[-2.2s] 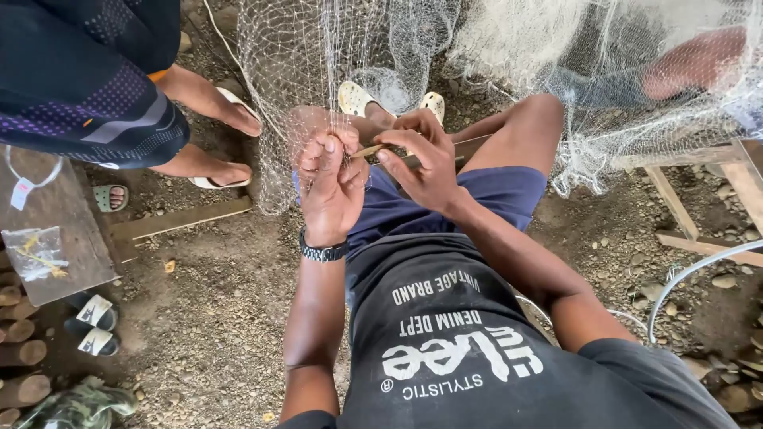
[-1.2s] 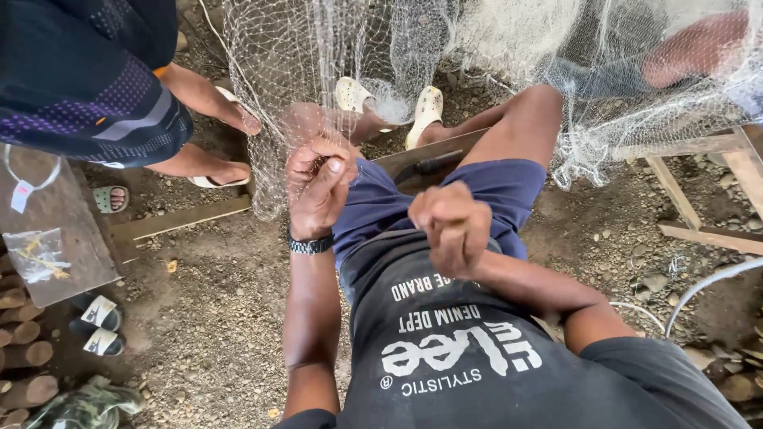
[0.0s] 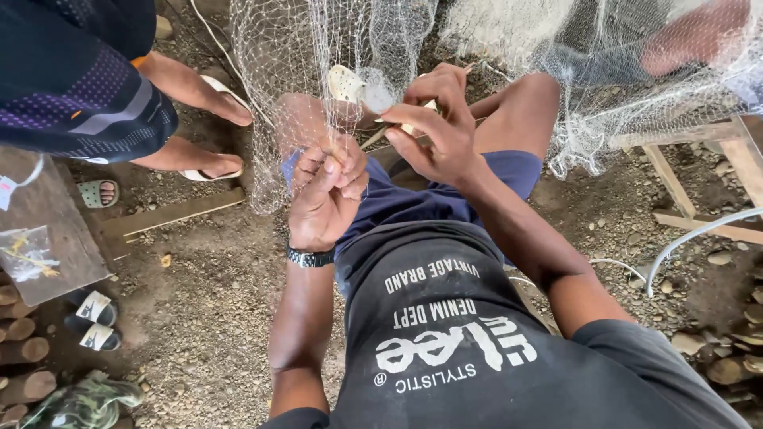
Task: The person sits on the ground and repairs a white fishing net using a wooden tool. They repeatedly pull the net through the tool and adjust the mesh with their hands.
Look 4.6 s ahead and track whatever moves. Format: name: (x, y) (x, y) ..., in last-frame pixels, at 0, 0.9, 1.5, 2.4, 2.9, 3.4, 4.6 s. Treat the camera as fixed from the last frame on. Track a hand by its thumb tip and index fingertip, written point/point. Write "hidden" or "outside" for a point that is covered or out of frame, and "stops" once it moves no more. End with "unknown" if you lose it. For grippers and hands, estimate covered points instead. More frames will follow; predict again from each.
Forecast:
wooden netting needle: (411, 111) (387, 187) (388, 201) (380, 200) (377, 199) (412, 229) (412, 166)
white fishing net: (320, 83) (322, 73) (307, 74) (309, 56) (318, 67) (340, 75) (301, 76)
left hand: (335, 164)/(345, 164) (341, 162)/(348, 162) (323, 155)/(337, 156) (370, 139)/(347, 115) (375, 127)/(354, 123) (387, 136)/(380, 116) (336, 134)/(342, 130)
right hand: (388, 125)/(386, 114) (362, 207)/(353, 200) (360, 226)/(352, 215) (362, 216)/(351, 204) (361, 209)/(349, 199) (404, 256)/(387, 241) (387, 159)/(377, 155)

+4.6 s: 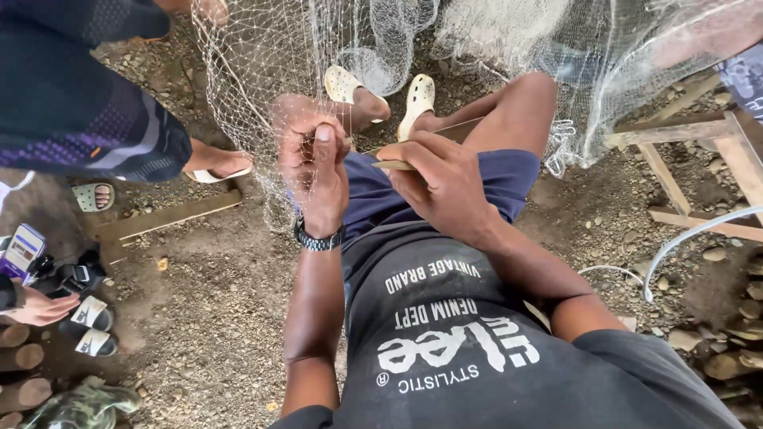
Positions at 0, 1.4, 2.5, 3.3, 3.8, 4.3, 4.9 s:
wooden netting needle: (411, 167) (408, 215) (433, 207) (414, 224) (446, 223) (427, 224) (391, 211)
left hand: (334, 135)/(340, 131) (330, 114)/(345, 126) (330, 143)/(338, 121) (339, 121)/(355, 124) (340, 128)/(354, 131) (353, 152)/(358, 142) (352, 161)/(357, 163)
right hand: (387, 160)/(376, 156) (394, 193)/(382, 197) (403, 200)/(392, 195) (394, 204)/(374, 197) (412, 216)/(396, 206) (400, 212)/(384, 202) (361, 240)/(345, 208)

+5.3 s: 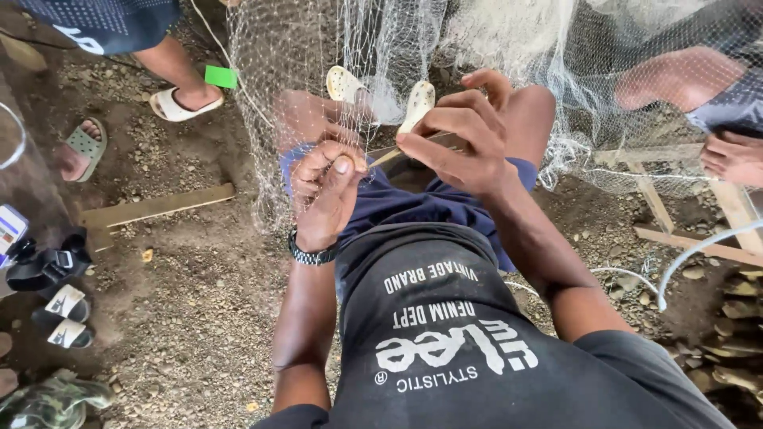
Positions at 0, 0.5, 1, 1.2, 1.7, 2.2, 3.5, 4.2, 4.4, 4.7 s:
wooden netting needle: (423, 139) (424, 136) (382, 143) (441, 217) (459, 144) (499, 149) (451, 121) (488, 180) (512, 217) (522, 197)
white fishing net: (316, 83) (324, 85) (336, 81) (327, 77) (335, 81) (325, 72) (276, 47) (245, 50) (248, 43) (294, 53)
left hand: (345, 168)/(351, 160) (347, 164)/(355, 162) (387, 172)/(383, 170) (368, 149)/(378, 135) (385, 149)/(383, 145) (358, 142)/(359, 140) (298, 106)/(300, 105) (288, 129)/(282, 125) (310, 118)/(297, 116) (340, 110)/(325, 113)
right hand: (407, 129)/(398, 138) (390, 134)/(383, 134) (369, 191)/(365, 193) (434, 253)/(440, 277) (465, 146)/(448, 128) (481, 142)/(434, 152) (437, 118)/(437, 116) (471, 144)/(441, 158) (506, 218)/(455, 232) (521, 193)/(465, 205)

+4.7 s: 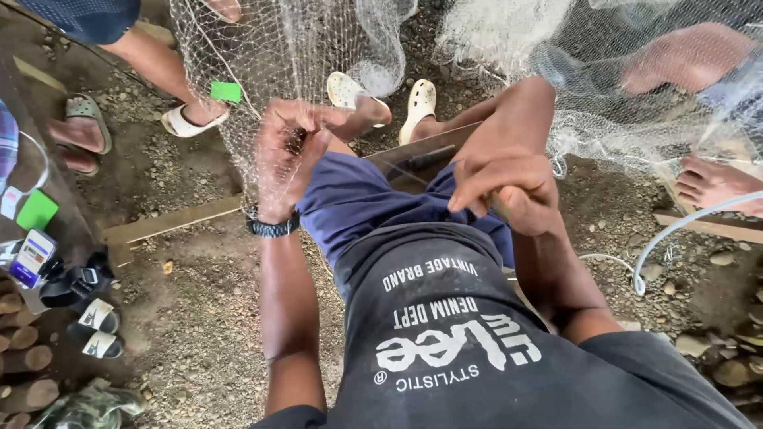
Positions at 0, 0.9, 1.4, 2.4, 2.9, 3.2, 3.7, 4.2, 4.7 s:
wooden netting needle: (507, 199) (440, 111) (438, 100) (438, 95) (423, 103) (400, 149) (409, 166) (382, 255) (386, 266)
white fishing net: (277, 72) (315, 81) (313, 84) (313, 83) (323, 81) (320, 77) (300, 76) (293, 76) (326, 80)
left hand: (326, 123)/(312, 127) (345, 119)/(351, 121) (342, 118)/(348, 123) (307, 132)/(351, 119) (333, 143)/(355, 122) (339, 130)/(361, 136) (327, 117)/(330, 91) (334, 123)/(332, 114) (374, 130)/(367, 135)
right hand: (504, 195)/(453, 209) (410, 110)/(412, 114) (393, 106)/(399, 119) (391, 98)/(376, 93) (374, 150)/(358, 138) (374, 136)/(369, 148) (399, 180)/(395, 164) (364, 269)/(346, 267) (366, 281)/(351, 280)

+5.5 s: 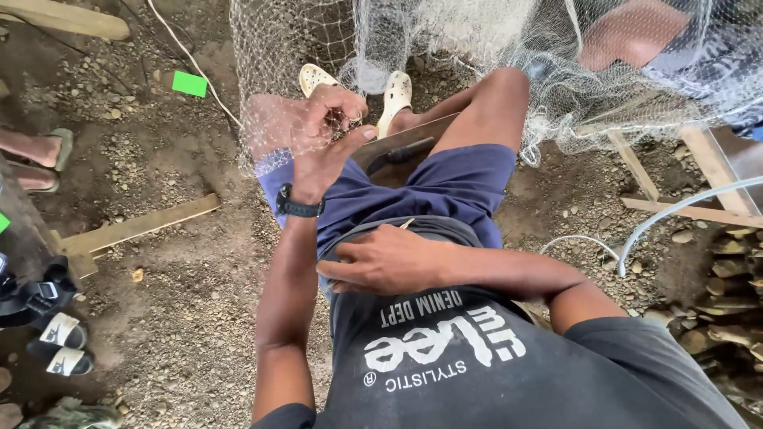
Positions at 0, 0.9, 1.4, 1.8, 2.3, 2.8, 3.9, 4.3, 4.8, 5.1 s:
wooden netting needle: (373, 248) (439, 218) (434, 221) (395, 256) (324, 274) (338, 282) (317, 31) (393, 64) (410, 228) (281, 276)
white fishing net: (312, 66) (346, 51) (290, 52) (273, 61) (288, 62) (265, 51) (227, 76) (230, 80) (211, 52) (239, 57)
left hand: (351, 130)/(359, 119) (403, 72)/(373, 89) (288, 91)/(340, 101) (261, 113)/(334, 84) (274, 118)/(348, 93) (331, 112)/(319, 80) (286, 135)/(309, 148) (284, 138)/(315, 139) (262, 99)/(274, 83) (286, 123)/(301, 106)
right hand: (335, 291)/(324, 268) (400, 233)/(390, 225) (401, 233)/(387, 226) (368, 273)/(362, 274) (282, 327)/(282, 300) (311, 320)/(314, 290) (271, 46)/(273, 26) (330, 90)/(343, 95) (370, 296)/(369, 265) (280, 279)/(215, 246)

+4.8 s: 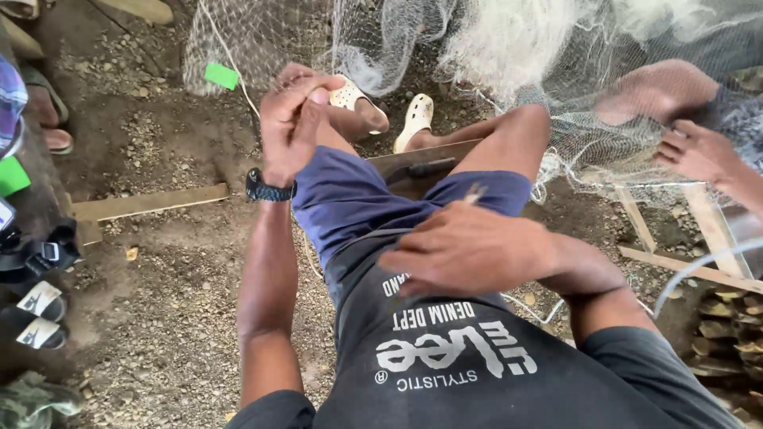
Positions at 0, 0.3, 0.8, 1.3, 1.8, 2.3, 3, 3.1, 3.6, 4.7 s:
wooden netting needle: (447, 232) (350, 248) (444, 82) (403, 182) (390, 235) (379, 232) (394, 248) (384, 275) (375, 316) (525, 96)
white fishing net: (286, 45) (312, 54) (306, 58) (308, 60) (304, 69) (318, 70) (300, 50) (298, 49) (301, 52) (345, 69)
left hand: (322, 95)/(335, 83) (342, 120)/(355, 108) (339, 128)/(364, 133) (332, 121)/(362, 120) (331, 141)/(356, 143) (353, 131)/(380, 130) (319, 97)/(346, 98) (317, 94)/(343, 96) (323, 102)/(337, 111) (358, 126)/(383, 141)
right hand: (401, 292)/(402, 263) (344, 253)/(301, 209) (400, 94)/(409, 93) (370, 223)/(360, 203) (357, 257)/(354, 260) (354, 243)/(353, 237) (370, 243)/(350, 226) (359, 272)/(338, 256) (370, 318)/(337, 303) (518, 104)/(514, 90)

